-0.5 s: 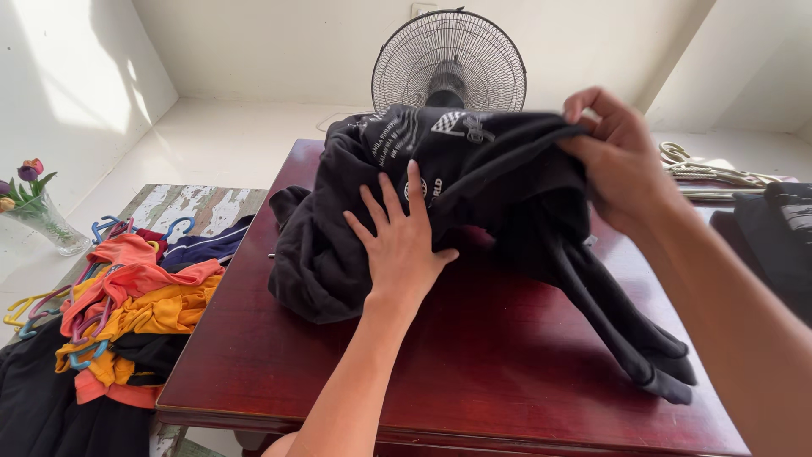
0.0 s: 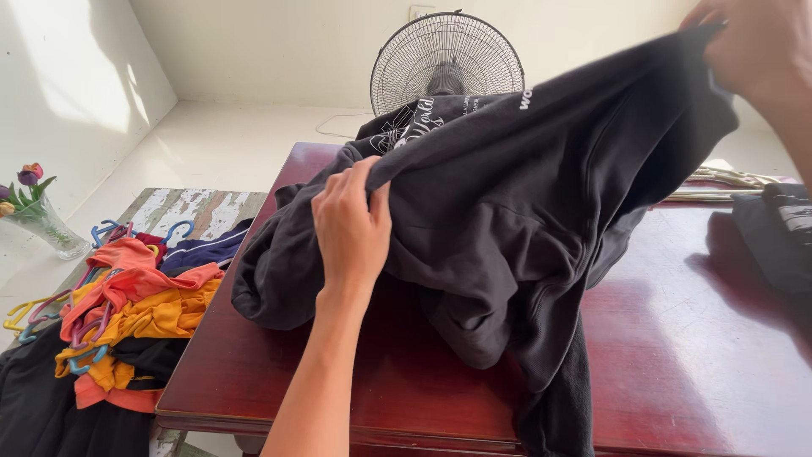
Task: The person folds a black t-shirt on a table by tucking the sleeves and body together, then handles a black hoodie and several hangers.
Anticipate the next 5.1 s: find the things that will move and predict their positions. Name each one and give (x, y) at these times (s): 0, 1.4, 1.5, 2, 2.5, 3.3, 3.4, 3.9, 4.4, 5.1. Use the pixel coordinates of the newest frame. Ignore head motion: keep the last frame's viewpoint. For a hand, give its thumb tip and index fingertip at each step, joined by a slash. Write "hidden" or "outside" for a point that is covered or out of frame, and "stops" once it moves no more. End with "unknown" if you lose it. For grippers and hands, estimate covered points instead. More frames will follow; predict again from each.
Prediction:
black hoodie with white print: (469, 222) (429, 250) (431, 250) (423, 258) (431, 257) (429, 260) stops
left hand: (383, 177)/(378, 163) (437, 200)/(444, 215) (436, 198)/(439, 217) (440, 203)/(435, 190) (462, 203)/(459, 201) (488, 223)/(501, 192) (505, 233)/(484, 210) (451, 193)/(452, 190) (498, 234)/(494, 226) (472, 257)/(472, 241)
right hand: (681, 64)/(671, 21) (477, 255)/(486, 233) (482, 274)/(494, 246) (518, 232)/(535, 219) (517, 251)/(516, 239) (554, 214)/(576, 211) (535, 232)/(558, 222) (509, 273)/(503, 254) (519, 262)/(522, 256) (507, 266)/(495, 251)

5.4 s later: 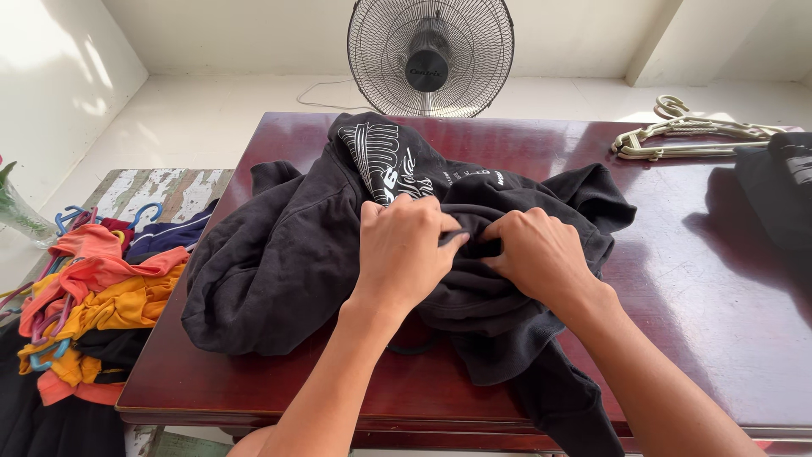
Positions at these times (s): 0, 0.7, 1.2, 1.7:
left hand: (462, 236)/(448, 233) (482, 200)/(434, 201) (433, 194)/(411, 185) (438, 224)/(464, 184)
right hand: (481, 261)/(488, 240) (514, 202)/(520, 186) (513, 235)/(520, 216) (572, 158)/(553, 171)

